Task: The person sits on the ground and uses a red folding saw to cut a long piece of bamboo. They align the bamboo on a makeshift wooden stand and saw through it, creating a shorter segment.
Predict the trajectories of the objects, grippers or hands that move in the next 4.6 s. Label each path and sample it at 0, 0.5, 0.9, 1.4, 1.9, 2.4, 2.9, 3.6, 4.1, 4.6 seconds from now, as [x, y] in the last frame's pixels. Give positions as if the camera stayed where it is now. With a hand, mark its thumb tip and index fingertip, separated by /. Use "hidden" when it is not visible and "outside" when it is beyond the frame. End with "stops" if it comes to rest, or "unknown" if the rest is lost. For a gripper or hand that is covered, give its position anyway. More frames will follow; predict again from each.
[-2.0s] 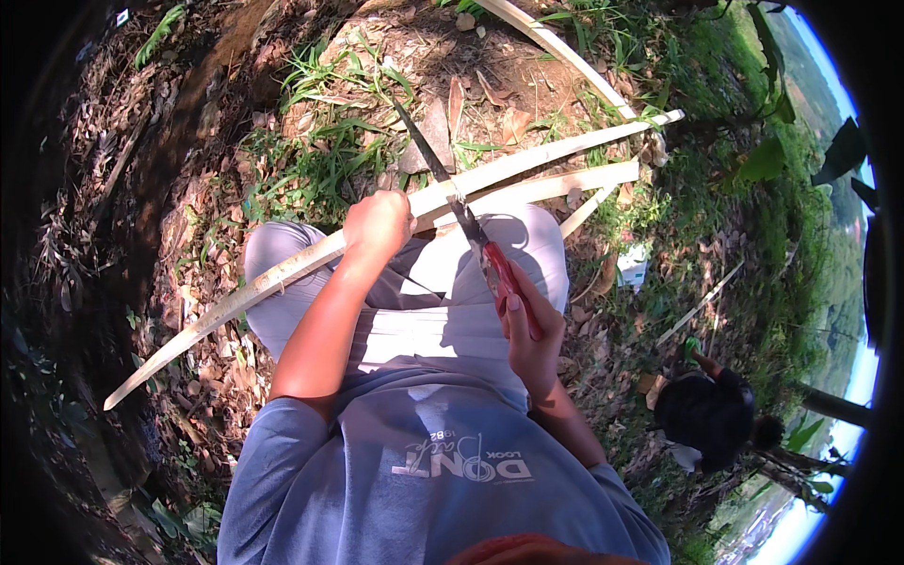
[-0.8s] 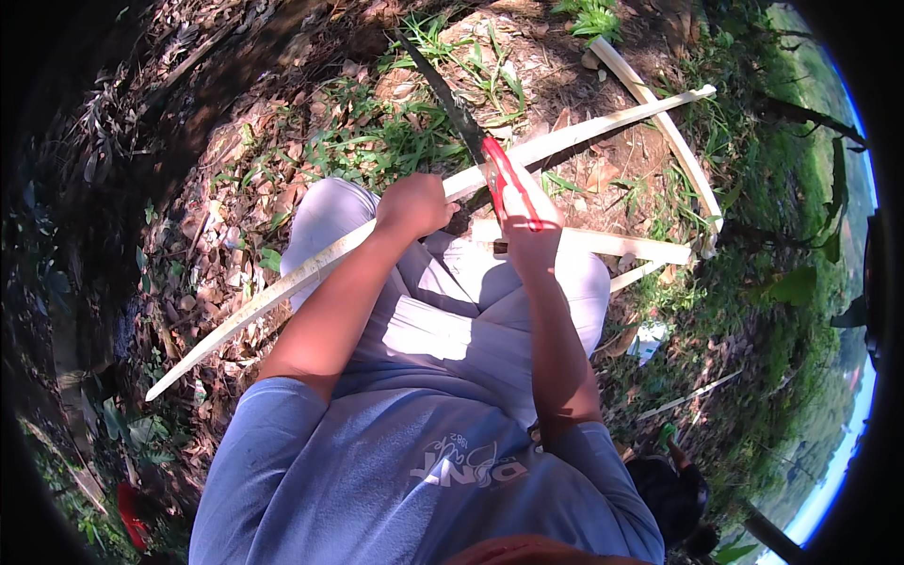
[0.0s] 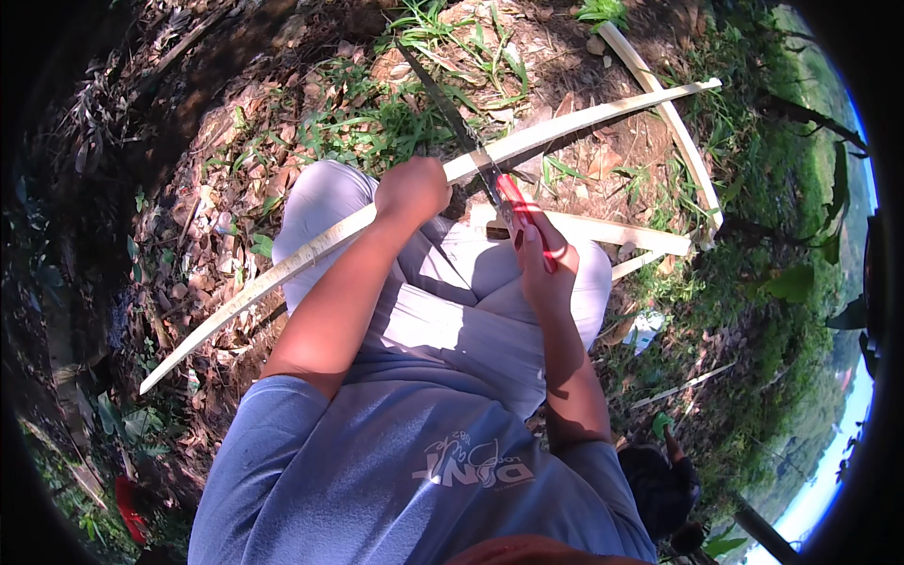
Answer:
red-handled folding saw: [489, 171] [505, 200] [475, 154] [490, 176] [514, 213] [465, 130] [538, 244] [494, 180] [509, 211] [500, 192]
right hand: [528, 231]/[521, 218] [547, 258]/[545, 234] [513, 204]/[504, 204] [525, 233]/[522, 213] [563, 274]/[555, 246] [501, 169]/[497, 151] [587, 310]/[582, 278] [537, 243]/[534, 221] [547, 271]/[547, 245] [536, 258]/[535, 233]

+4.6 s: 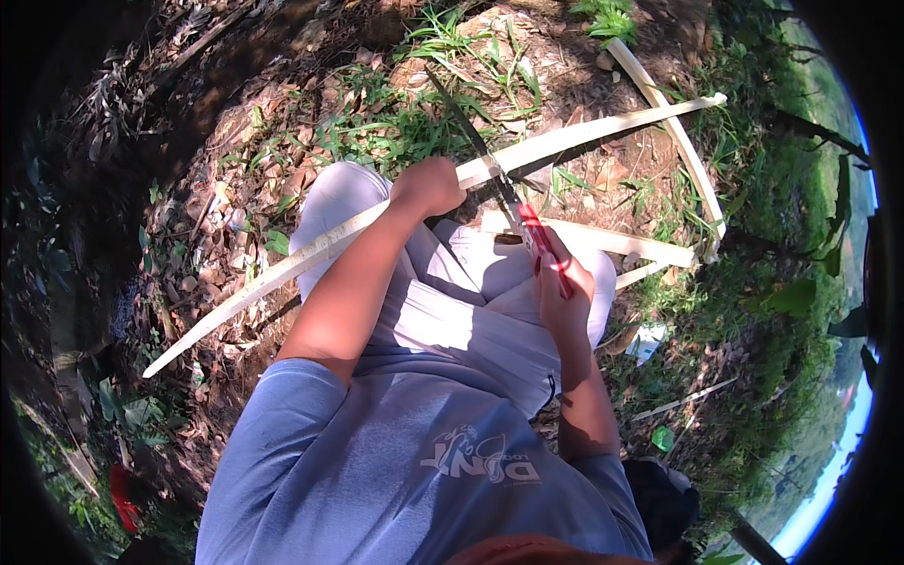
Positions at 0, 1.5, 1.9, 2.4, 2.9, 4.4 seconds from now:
red-handled folding saw: [511, 196] [485, 130] [527, 230] [492, 157] [545, 258] [487, 142]
right hand: [544, 260]/[543, 236] [531, 177]/[525, 164] [567, 298]/[565, 273] [522, 225]/[521, 203] [586, 320]/[583, 292] [512, 177]/[515, 153]

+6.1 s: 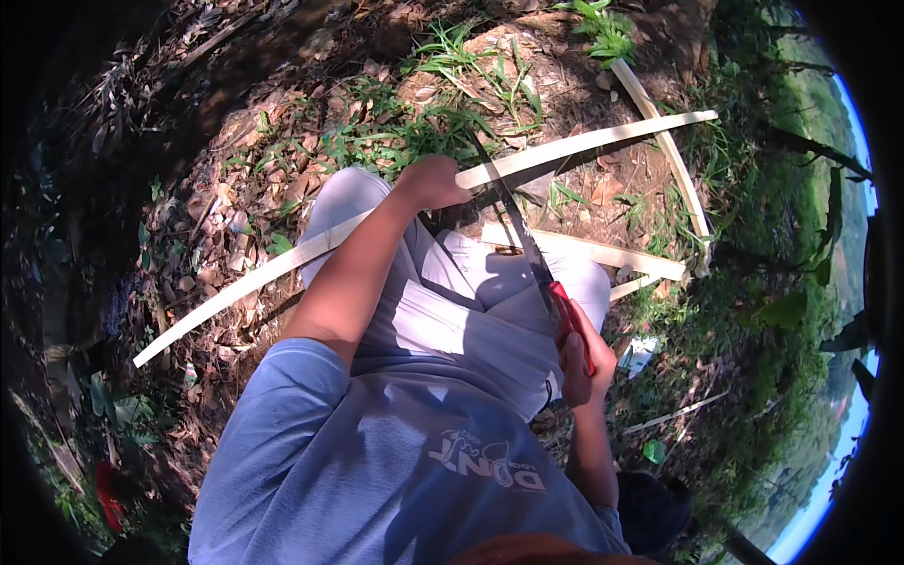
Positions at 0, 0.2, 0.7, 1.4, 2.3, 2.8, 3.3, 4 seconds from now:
red-handled folding saw: [538, 264] [537, 250] [548, 240] [492, 137] [495, 163] [547, 273] [480, 135] [491, 171]
right hand: [572, 333]/[571, 305] [574, 321]/[572, 293] [587, 300]/[586, 271] [521, 174]/[520, 155] [529, 201]/[525, 183] [584, 336]/[582, 307] [505, 178]/[506, 160] [528, 218]/[527, 198]

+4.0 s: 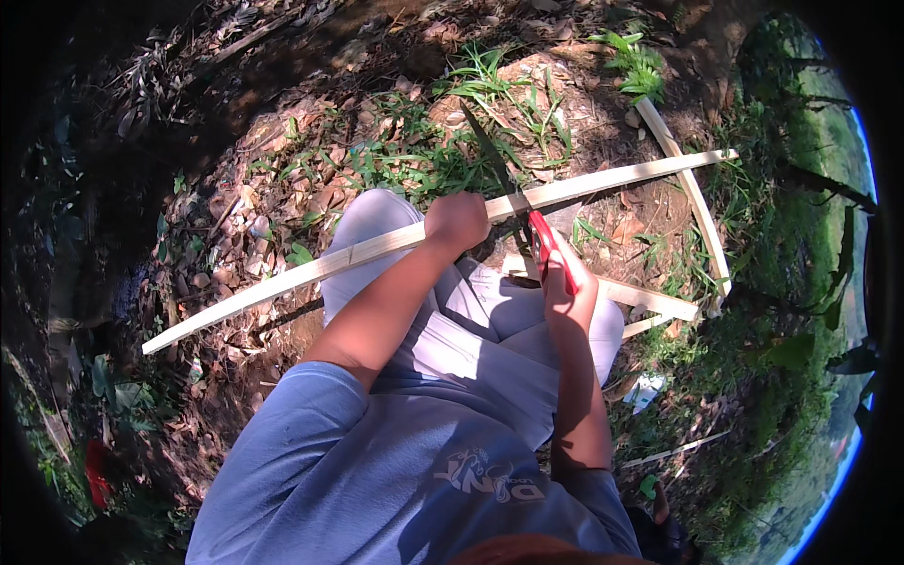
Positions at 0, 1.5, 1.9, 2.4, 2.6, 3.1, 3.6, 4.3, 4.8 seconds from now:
red-handled folding saw: [521, 208] [564, 301] [514, 184] [555, 303] [554, 277] [524, 218] [543, 263] [563, 295] [519, 188]
right hand: [553, 258]/[555, 237] [597, 367]/[597, 342] [542, 229]/[542, 208] [584, 366]/[585, 340] [579, 332]/[578, 310] [550, 275]/[547, 257] [574, 321]/[574, 297] [592, 354]/[595, 323] [553, 228]/[551, 212]

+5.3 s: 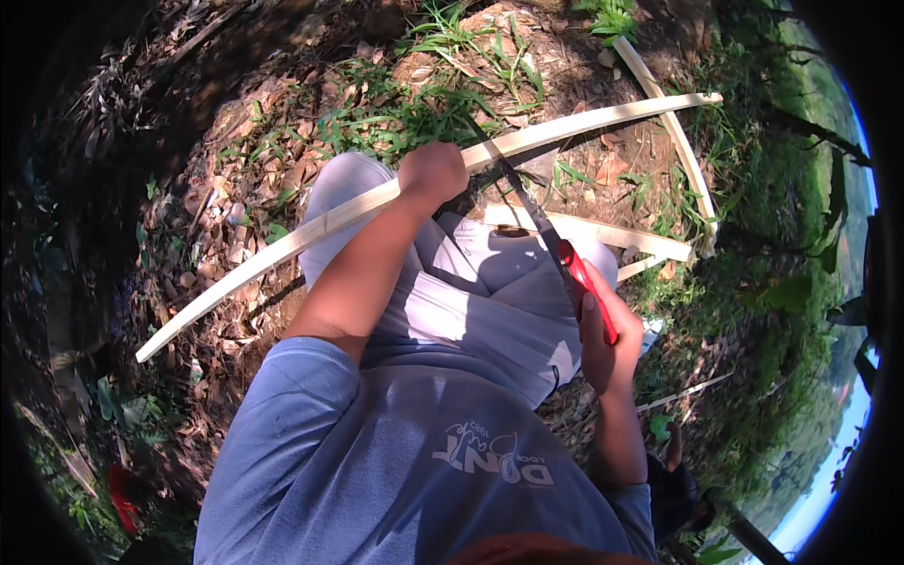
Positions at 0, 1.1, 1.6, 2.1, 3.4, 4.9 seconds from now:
red-handled folding saw: [545, 232] [551, 207] [519, 149] [512, 148] [496, 127] [542, 193]
long split bamboo strip: [444, 167] [454, 161] [445, 168] [450, 161] [450, 162] [453, 150]
right hand: [582, 292]/[581, 263] [580, 283]/[584, 245] [545, 206]/[550, 173] [530, 215]/[540, 177] [518, 178]/[518, 165] [580, 268]/[585, 238]

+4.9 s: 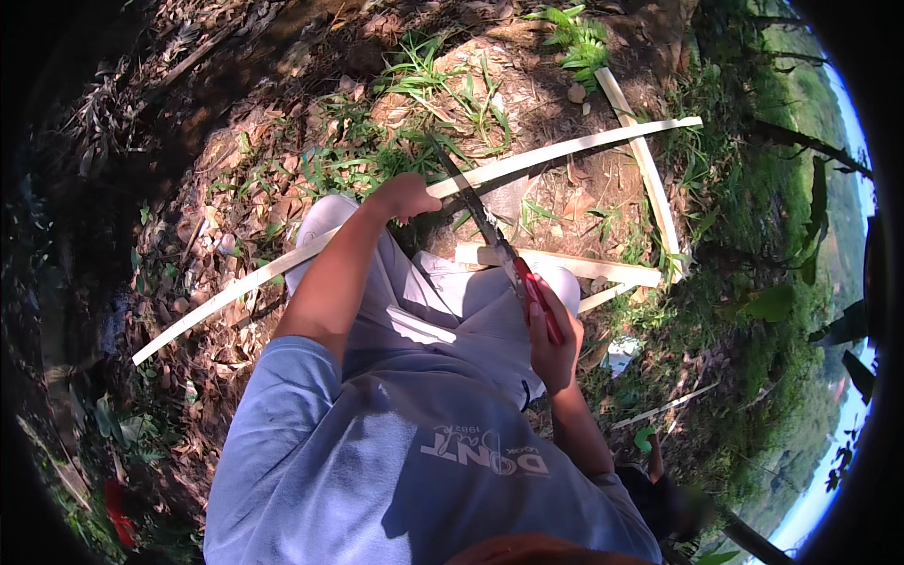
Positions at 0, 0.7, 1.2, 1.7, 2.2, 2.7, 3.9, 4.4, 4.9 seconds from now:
red-handled folding saw: [497, 243] [455, 172] [477, 229] [471, 198] [475, 216] [473, 210] [465, 176] stops
long split bamboo strip: [421, 196] [415, 196] [419, 195] [418, 195] [419, 194] [421, 190] [419, 156] stops
left hand: [432, 207]/[418, 207] [433, 207]/[414, 198] [425, 204]/[412, 200] [427, 203]/[416, 198] [423, 204]/[414, 199] [421, 203]/[410, 196] [399, 178]/[387, 175] stops
right hand: [532, 310]/[537, 283] [479, 225]/[481, 202] [503, 286]/[506, 257] [496, 256]/[498, 238] [498, 267]/[502, 241] [490, 267]/[498, 239] [457, 198]/[457, 181] stops

